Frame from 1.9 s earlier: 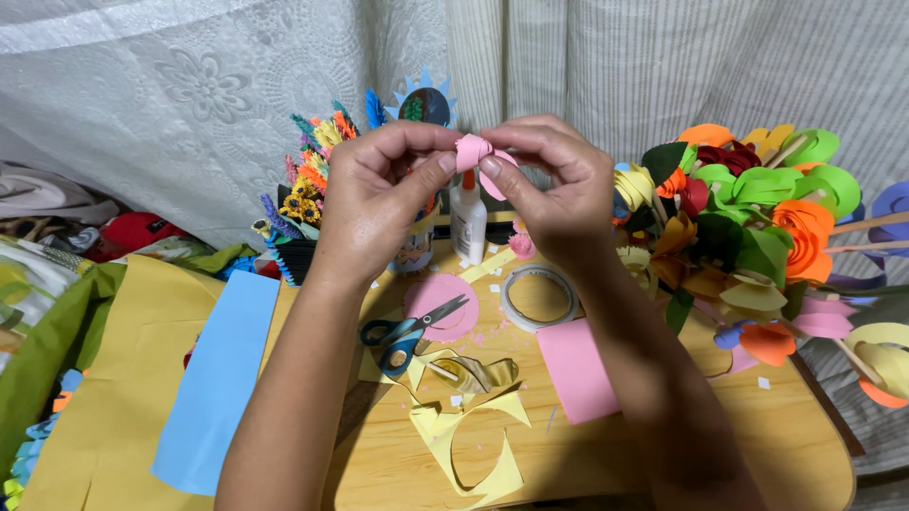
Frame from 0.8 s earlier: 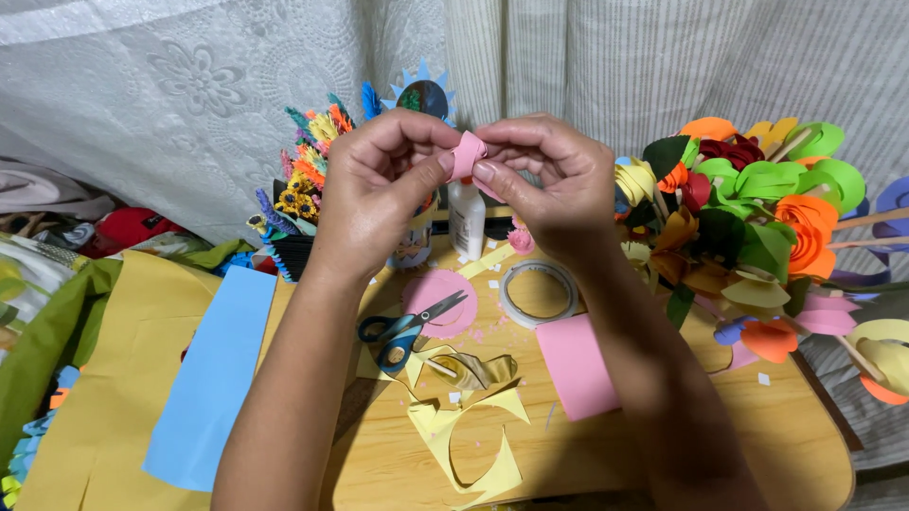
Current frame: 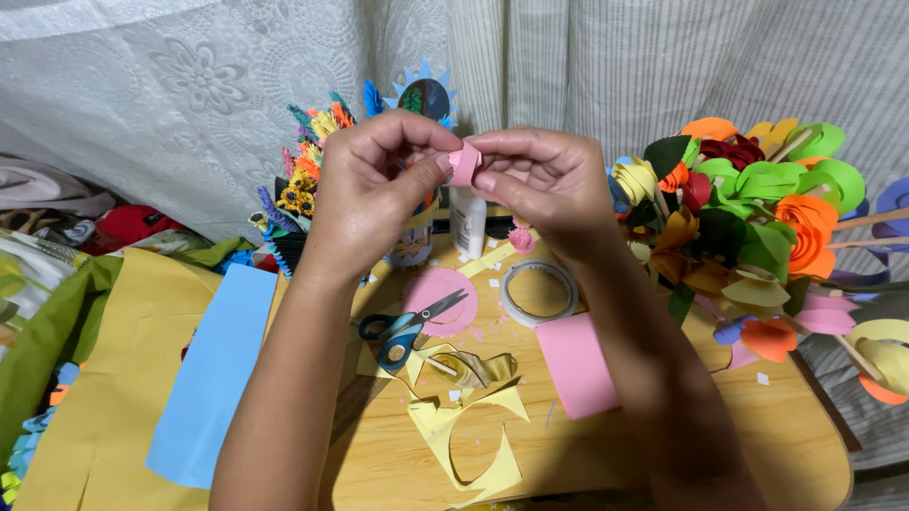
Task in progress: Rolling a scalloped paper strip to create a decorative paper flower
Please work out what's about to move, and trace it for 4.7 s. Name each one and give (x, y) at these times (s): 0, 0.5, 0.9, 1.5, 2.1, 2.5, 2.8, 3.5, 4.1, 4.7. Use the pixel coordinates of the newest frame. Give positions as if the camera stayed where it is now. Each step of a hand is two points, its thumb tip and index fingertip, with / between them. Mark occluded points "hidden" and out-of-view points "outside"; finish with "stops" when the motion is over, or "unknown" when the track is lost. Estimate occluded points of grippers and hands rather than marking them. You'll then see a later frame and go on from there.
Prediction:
pink scalloped paper coil: (463, 165) (478, 162) (485, 152) (508, 158) (500, 162) (487, 159) (484, 159) (481, 163) (492, 169) (480, 158)
left hand: (450, 156)/(455, 151) (455, 161)/(477, 150) (476, 159)/(479, 142) (479, 163)/(498, 159) (477, 159)/(486, 145) (480, 162)/(483, 155) (482, 157)/(481, 156) (478, 158)/(472, 156) (483, 162)/(479, 163) (470, 151)/(470, 155)
right hand: (476, 184)/(471, 145) (487, 163)/(481, 139) (482, 184)/(476, 128) (504, 148)/(499, 129) (539, 135)/(502, 134) (490, 172)/(499, 156) (482, 173)/(494, 152) (509, 159)/(503, 107) (488, 157)/(494, 108) (519, 150)/(495, 150)

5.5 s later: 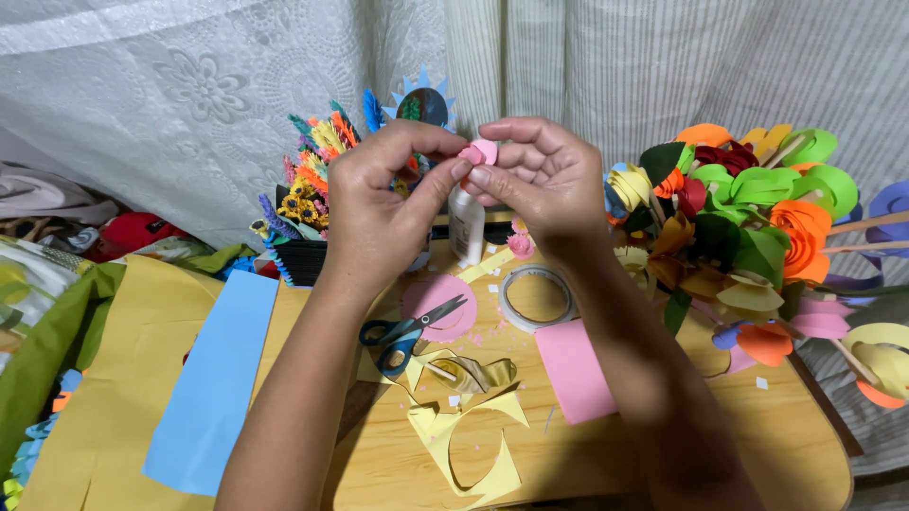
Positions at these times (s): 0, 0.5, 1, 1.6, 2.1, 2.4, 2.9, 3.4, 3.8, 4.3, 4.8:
pink scalloped paper coil: (479, 153) (476, 155) (471, 155) (470, 153) (473, 157) (467, 157) (475, 165) (487, 193) (497, 234) (483, 271) (479, 306)
left hand: (468, 156)/(464, 153) (463, 156)/(463, 154) (464, 157)/(467, 153) (462, 155)/(467, 150) (475, 162)/(478, 153) (460, 158)/(465, 149) (469, 157)/(472, 154) (476, 190)/(490, 189) (481, 240)/(510, 206) (515, 223)/(527, 208) (468, 308)/(466, 301)
right hand: (472, 171)/(481, 137) (504, 145)/(481, 151) (477, 175)/(474, 151) (480, 163)/(480, 153) (484, 162)/(488, 156) (483, 166)/(480, 152) (491, 162)/(479, 128) (513, 175)/(491, 146) (505, 228)/(494, 204) (487, 276)/(479, 246) (484, 309)/(475, 275)

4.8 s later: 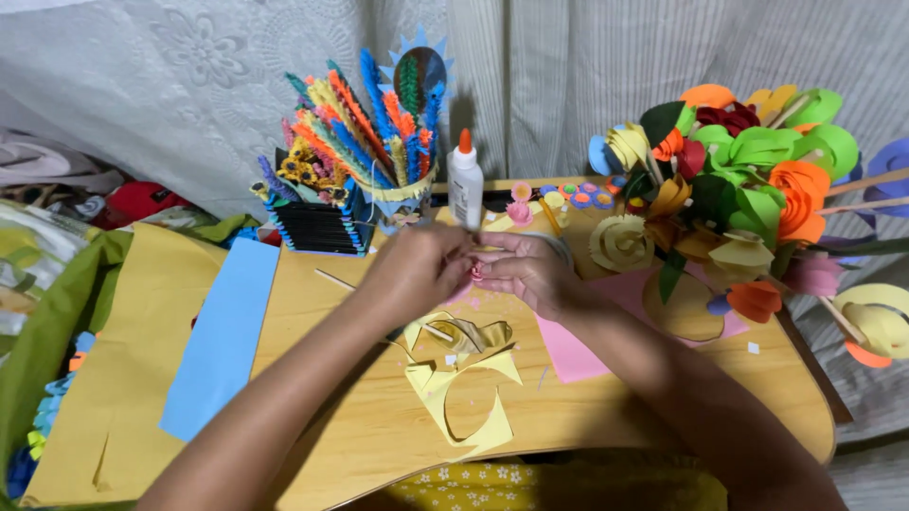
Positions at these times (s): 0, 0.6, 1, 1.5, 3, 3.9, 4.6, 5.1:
pink scalloped paper coil: (474, 268) (471, 279) (470, 280) (468, 274) (467, 276) (468, 277) (464, 288) (463, 285)
left hand: (463, 268)/(461, 262) (464, 283)/(470, 271) (462, 282)/(468, 273) (460, 281)/(465, 271) (460, 278)/(462, 273) (454, 280)/(449, 283) (456, 291)/(454, 287) (453, 264)/(456, 256)
right hand: (480, 273)/(472, 240) (483, 274)/(473, 238) (481, 279)/(473, 239) (466, 286)/(477, 228) (467, 279)/(471, 232) (463, 293)/(477, 228) (463, 305)/(480, 223) (463, 298)/(486, 220)

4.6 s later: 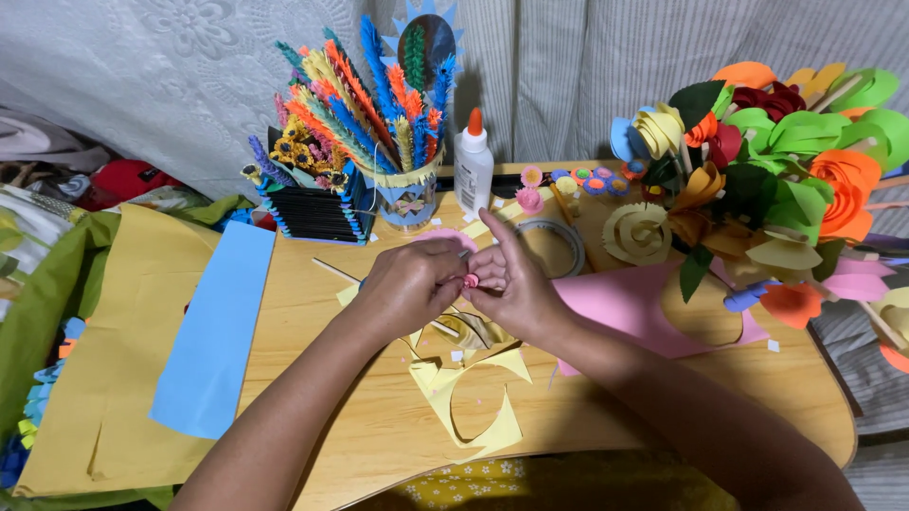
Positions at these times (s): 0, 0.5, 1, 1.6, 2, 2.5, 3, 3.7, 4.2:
pink scalloped paper coil: (470, 281) (469, 278) (468, 279) (473, 274) (477, 270) (465, 265) stops
left hand: (462, 285)/(461, 280) (460, 256)/(463, 247) (461, 292)/(461, 279) (462, 283)/(455, 276) (467, 283)/(467, 280) (471, 281)/(472, 257) (473, 276)/(468, 273) (468, 282)/(473, 250) (472, 280)/(474, 250)
right hand: (469, 297)/(488, 210) (469, 290)/(494, 207) (469, 288)/(494, 207) (473, 288)/(491, 209) (470, 287)/(484, 213) (481, 263)/(491, 209) (479, 267)/(489, 212) stops

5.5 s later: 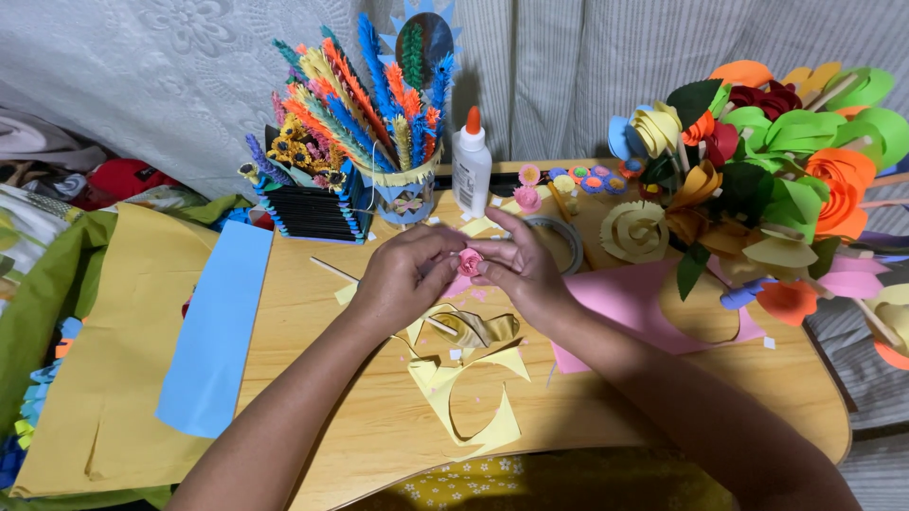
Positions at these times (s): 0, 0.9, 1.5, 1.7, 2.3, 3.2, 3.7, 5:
left hand: (462, 260)/(469, 250) (468, 274)/(470, 255) (465, 278)/(468, 263) (467, 279)/(470, 263) (461, 273)/(468, 261) (455, 272)/(464, 263) (467, 271)/(479, 257) (463, 271)/(469, 256)
right hand: (480, 265)/(491, 210) (473, 277)/(487, 211) (471, 276)/(483, 213) (475, 270)/(481, 214) (471, 277)/(478, 218) (473, 275)/(479, 217) (468, 282)/(472, 218) (473, 278)/(480, 215)

